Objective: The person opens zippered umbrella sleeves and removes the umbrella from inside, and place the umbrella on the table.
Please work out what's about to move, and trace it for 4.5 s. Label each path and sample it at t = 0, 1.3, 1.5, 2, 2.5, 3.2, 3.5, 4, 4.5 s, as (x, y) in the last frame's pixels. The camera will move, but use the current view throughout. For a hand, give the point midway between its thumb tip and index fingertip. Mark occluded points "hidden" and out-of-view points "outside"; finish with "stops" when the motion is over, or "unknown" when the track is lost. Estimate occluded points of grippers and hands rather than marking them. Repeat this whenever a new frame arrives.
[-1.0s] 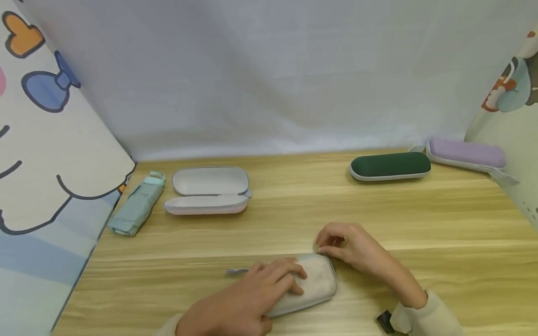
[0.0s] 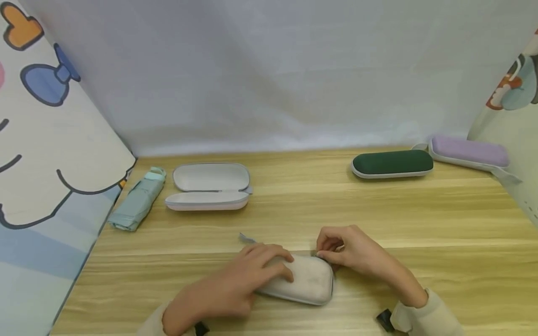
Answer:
beige zippered umbrella case: (287, 274) (278, 275) (277, 276) (282, 282) (286, 288) (293, 293) (294, 292) (291, 270) (290, 267)
left hand: (264, 275) (266, 237) (267, 238) (273, 243) (278, 251) (283, 265) (283, 278) (277, 255) (274, 251)
right hand: (312, 250) (302, 279) (301, 277) (301, 268) (300, 261) (299, 257) (298, 253) (294, 254) (291, 263)

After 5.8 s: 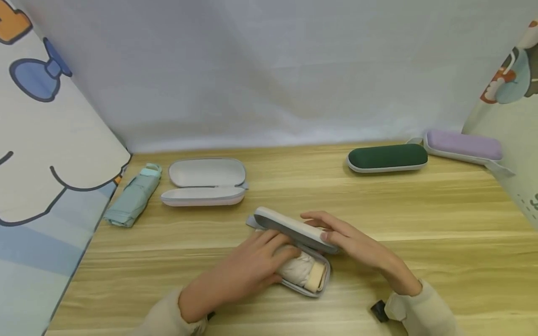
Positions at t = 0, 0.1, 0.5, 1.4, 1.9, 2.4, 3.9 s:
beige zippered umbrella case: (291, 250) (291, 250) (292, 250) (290, 252) (290, 254) (289, 254) (296, 260)
beige folded umbrella: (288, 264) (287, 264) (288, 264) (286, 280) (245, 275) (184, 259) (136, 268)
left hand: (288, 261) (288, 260) (289, 256) (290, 272) (254, 268) (196, 250) (177, 218)

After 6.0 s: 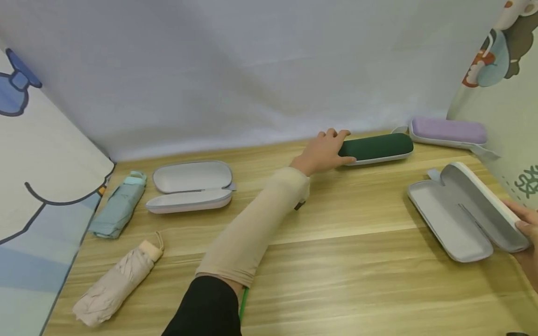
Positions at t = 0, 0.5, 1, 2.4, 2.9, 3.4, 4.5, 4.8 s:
dark green zippered umbrella case: (375, 148) (376, 149) (370, 152) (357, 187) (337, 211) (323, 231) (301, 266) (291, 272)
left hand: (344, 148) (357, 152) (354, 158) (336, 190) (317, 211) (305, 229) (283, 261) (276, 267)

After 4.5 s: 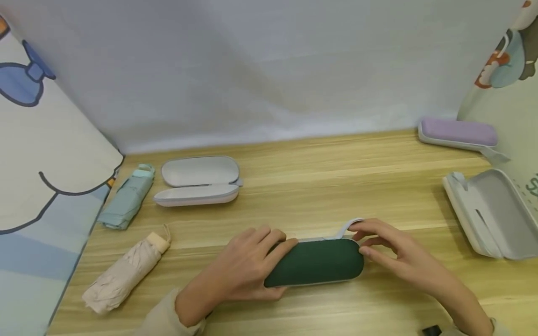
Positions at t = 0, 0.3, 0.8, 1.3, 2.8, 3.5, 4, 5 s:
dark green zippered umbrella case: (308, 262) (299, 267) (295, 266) (293, 265) (293, 260) (285, 250) (284, 246) (284, 243)
left hand: (289, 257) (281, 263) (275, 262) (273, 261) (280, 254) (273, 246) (271, 242) (272, 239)
right hand: (347, 236) (331, 241) (319, 234) (320, 235) (317, 233) (322, 230) (325, 233) (327, 248)

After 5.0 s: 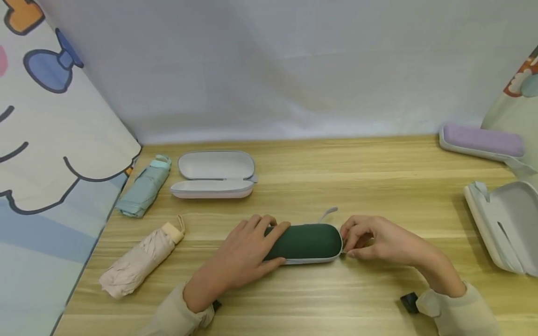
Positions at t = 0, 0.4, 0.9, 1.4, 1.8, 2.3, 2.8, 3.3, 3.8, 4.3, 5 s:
left hand: (284, 238) (285, 235) (285, 233) (287, 231) (287, 232) (288, 235) (289, 237) (290, 238) (299, 243) stops
right hand: (340, 250) (337, 249) (336, 252) (325, 251) (320, 248) (317, 243) (320, 236) (322, 234) (321, 233) (318, 245) (315, 254)

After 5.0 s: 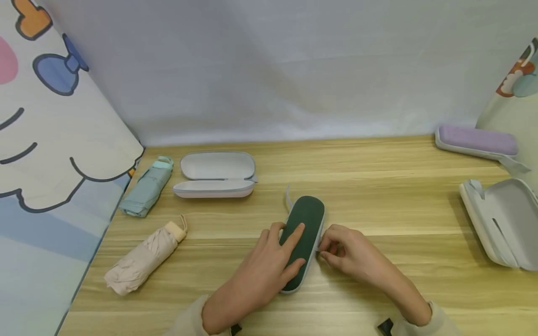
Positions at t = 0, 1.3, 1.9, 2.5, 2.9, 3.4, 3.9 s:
left hand: (299, 239) (299, 236) (300, 236) (299, 233) (306, 231) (315, 222) (314, 219)
right hand: (315, 251) (311, 268) (310, 275) (314, 276) (314, 277) (314, 276) (317, 273)

